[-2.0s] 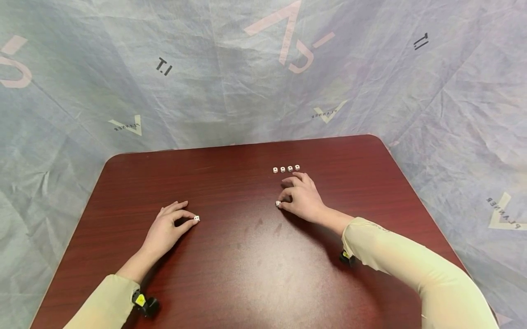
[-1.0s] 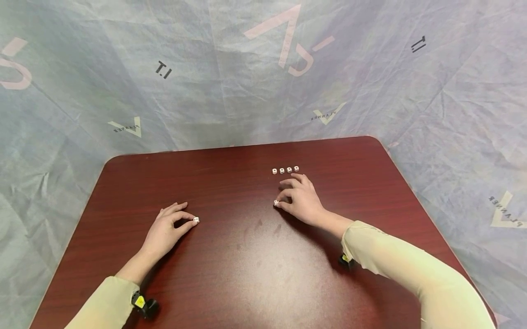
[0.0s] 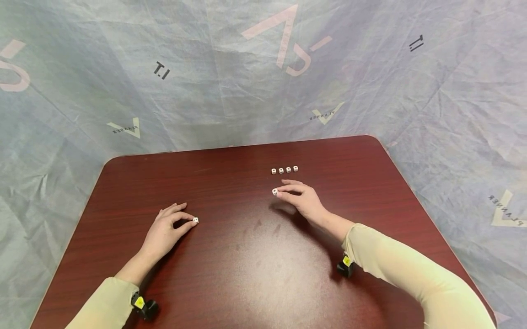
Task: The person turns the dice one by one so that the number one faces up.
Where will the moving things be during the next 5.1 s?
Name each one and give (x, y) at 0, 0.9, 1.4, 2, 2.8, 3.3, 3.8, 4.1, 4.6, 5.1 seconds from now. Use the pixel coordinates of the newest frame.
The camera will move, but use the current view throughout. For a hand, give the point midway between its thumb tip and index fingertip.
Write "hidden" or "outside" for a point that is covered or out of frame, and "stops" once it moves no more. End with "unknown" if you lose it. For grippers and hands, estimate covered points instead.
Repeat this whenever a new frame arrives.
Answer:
small white die: (275, 192) (273, 203) (273, 204) (273, 205) (275, 206) (275, 206) (275, 205) (276, 205) (291, 189) (307, 169)
right hand: (276, 193) (276, 204) (276, 205) (277, 207) (278, 207) (276, 206) (276, 207) (277, 207) (293, 191) (309, 170)

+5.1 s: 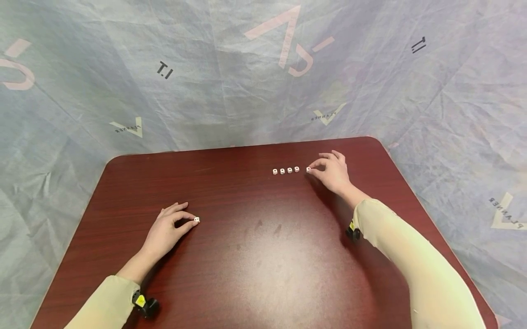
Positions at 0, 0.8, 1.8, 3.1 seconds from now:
small white die: (197, 220) (197, 220) (197, 219) (249, 207)

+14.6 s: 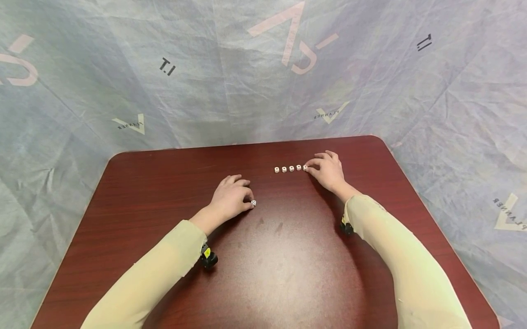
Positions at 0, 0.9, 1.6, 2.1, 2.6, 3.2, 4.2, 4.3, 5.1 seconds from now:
small white die: (254, 203) (257, 196) (259, 194) (257, 199) (257, 202) stops
left hand: (253, 206) (258, 199) (259, 196) (257, 202) stops

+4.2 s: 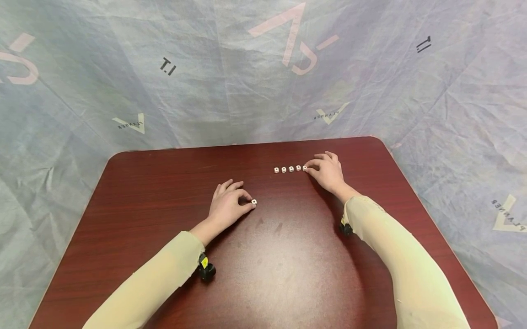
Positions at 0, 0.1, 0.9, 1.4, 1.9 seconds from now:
small white die: (254, 202) (254, 202) (253, 202) (252, 183) (256, 170)
left hand: (253, 205) (253, 205) (253, 204) (252, 186) (256, 172)

